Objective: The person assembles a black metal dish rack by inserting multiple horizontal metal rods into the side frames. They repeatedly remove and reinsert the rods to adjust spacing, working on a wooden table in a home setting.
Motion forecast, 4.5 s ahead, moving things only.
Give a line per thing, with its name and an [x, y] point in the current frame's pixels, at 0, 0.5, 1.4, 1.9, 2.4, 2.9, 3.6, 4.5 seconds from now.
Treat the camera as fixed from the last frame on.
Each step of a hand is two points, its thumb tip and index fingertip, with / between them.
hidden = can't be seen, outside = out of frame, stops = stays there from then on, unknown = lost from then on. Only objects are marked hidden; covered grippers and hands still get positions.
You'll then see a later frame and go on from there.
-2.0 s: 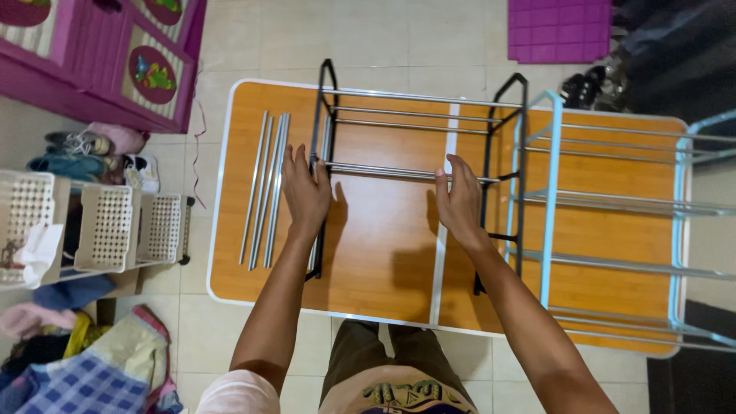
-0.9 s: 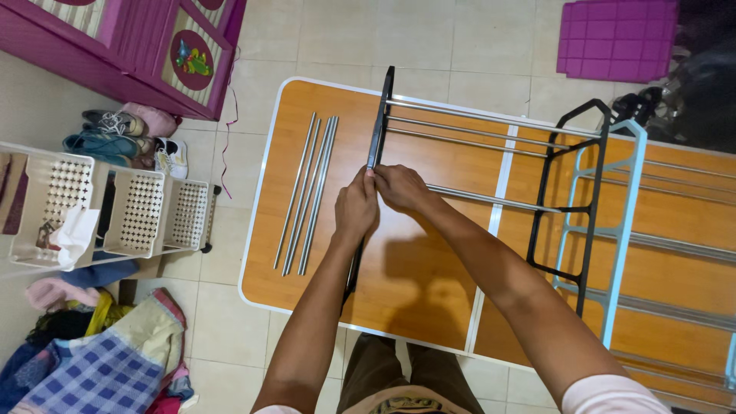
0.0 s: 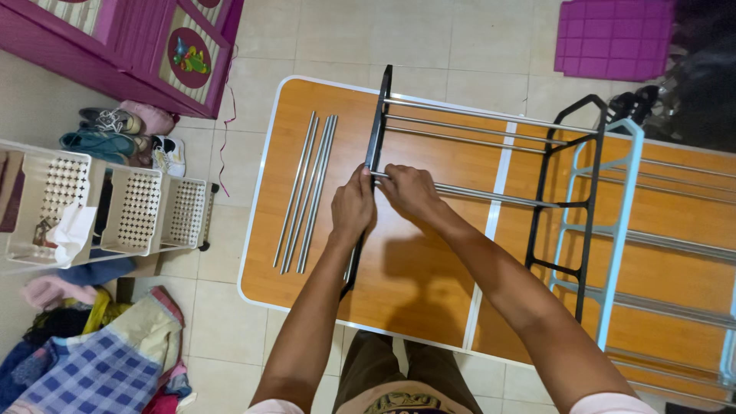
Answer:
silver metal rod: [460, 190] [470, 189] [462, 181] [425, 180] [399, 180] [323, 168] [295, 182] [299, 192]
left hand: [365, 170]/[368, 164] [369, 172]/[370, 165] [443, 177]/[415, 175] [411, 183]/[375, 179] [378, 190]/[343, 196] [280, 212]/[264, 225] [274, 245]/[274, 241] [279, 244]/[272, 235]
right hand: [379, 180]/[388, 181] [432, 184]/[445, 187] [467, 188]/[482, 191] [484, 199]/[509, 207] [460, 181]/[491, 179] [358, 150]/[367, 139] [307, 164]/[306, 156] [287, 156]/[292, 145]

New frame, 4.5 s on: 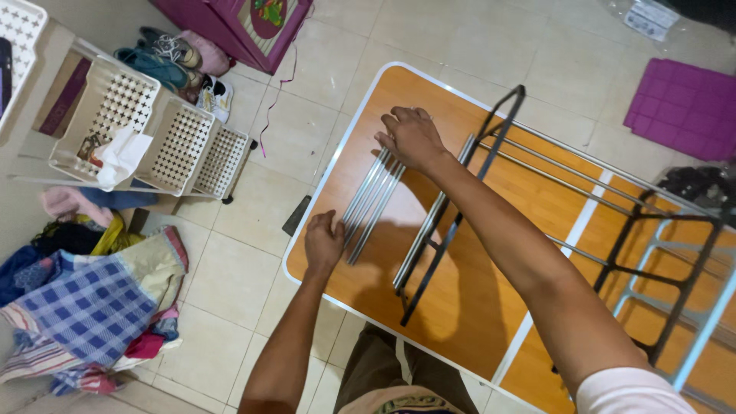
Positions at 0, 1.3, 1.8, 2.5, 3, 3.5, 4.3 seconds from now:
left hand: [340, 221]/[334, 210] [571, 254]/[568, 231] [599, 243]/[597, 220] [682, 204]/[672, 181] [683, 203]/[673, 184] [690, 207]/[677, 195] [706, 213]/[666, 210]
right hand: [380, 137]/[387, 127] [673, 299]/[673, 286] [701, 255]/[701, 248] [691, 198]/[662, 194] [691, 199]/[659, 196] [696, 206]/[670, 200] [694, 210]/[665, 204]

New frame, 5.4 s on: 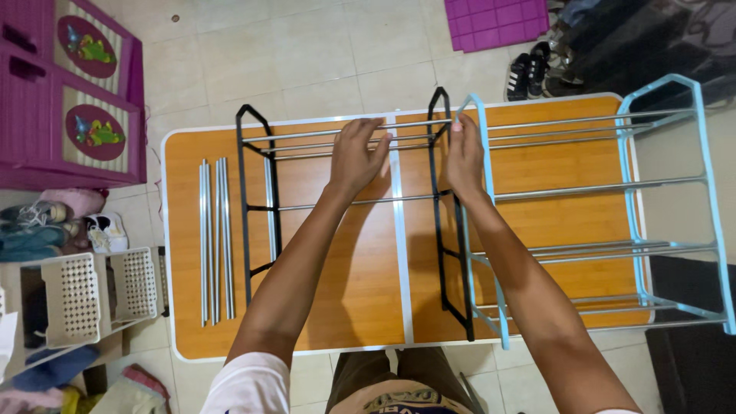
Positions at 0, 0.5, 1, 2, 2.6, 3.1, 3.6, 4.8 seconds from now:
silver metal rod: [346, 131] [346, 131] [330, 131] [342, 137] [349, 127] [360, 134] [343, 157] [262, 175]
left hand: [389, 135]/[381, 122] [277, 150]/[258, 137] [238, 161]/[243, 153] [238, 163]/[246, 157] [239, 163]/[229, 149] [261, 160]/[260, 146] [244, 162]/[244, 152] [229, 205]/[212, 221]
right hand: [458, 124]/[460, 113] [399, 133]/[401, 117] [292, 136]/[297, 122] [244, 150]/[251, 146] [269, 144]/[273, 144] [276, 151]/[280, 147] [380, 163]/[393, 157] [292, 161]/[306, 148]

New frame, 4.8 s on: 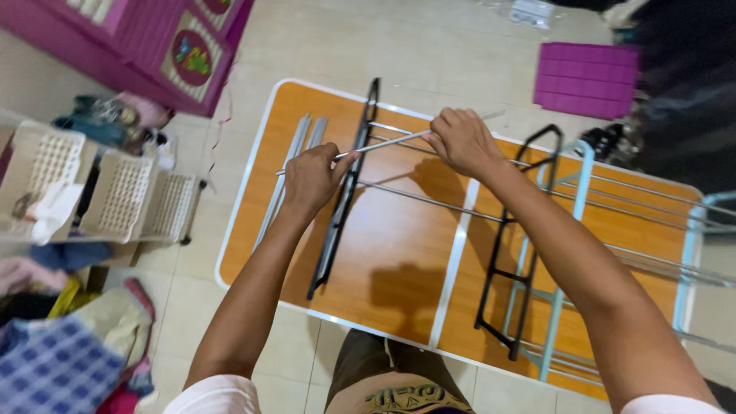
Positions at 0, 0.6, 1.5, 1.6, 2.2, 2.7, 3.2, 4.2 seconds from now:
silver metal rod: [389, 143] [283, 156] [286, 178] [286, 178] [281, 172] [275, 181] stops
left hand: [357, 156]/[332, 165] [244, 213]/[245, 214] [259, 230]/[259, 222] [261, 231]/[258, 222] [265, 214]/[256, 204] [341, 184]/[331, 167] [445, 178]/[442, 157] [502, 223]/[501, 215]
right hand: [423, 139]/[438, 133] [286, 146]/[290, 135] [287, 165]/[289, 159] [284, 163]/[286, 158] [289, 141]/[294, 124] [416, 150]/[427, 133] [545, 197]/[553, 187] [554, 192]/[532, 208]

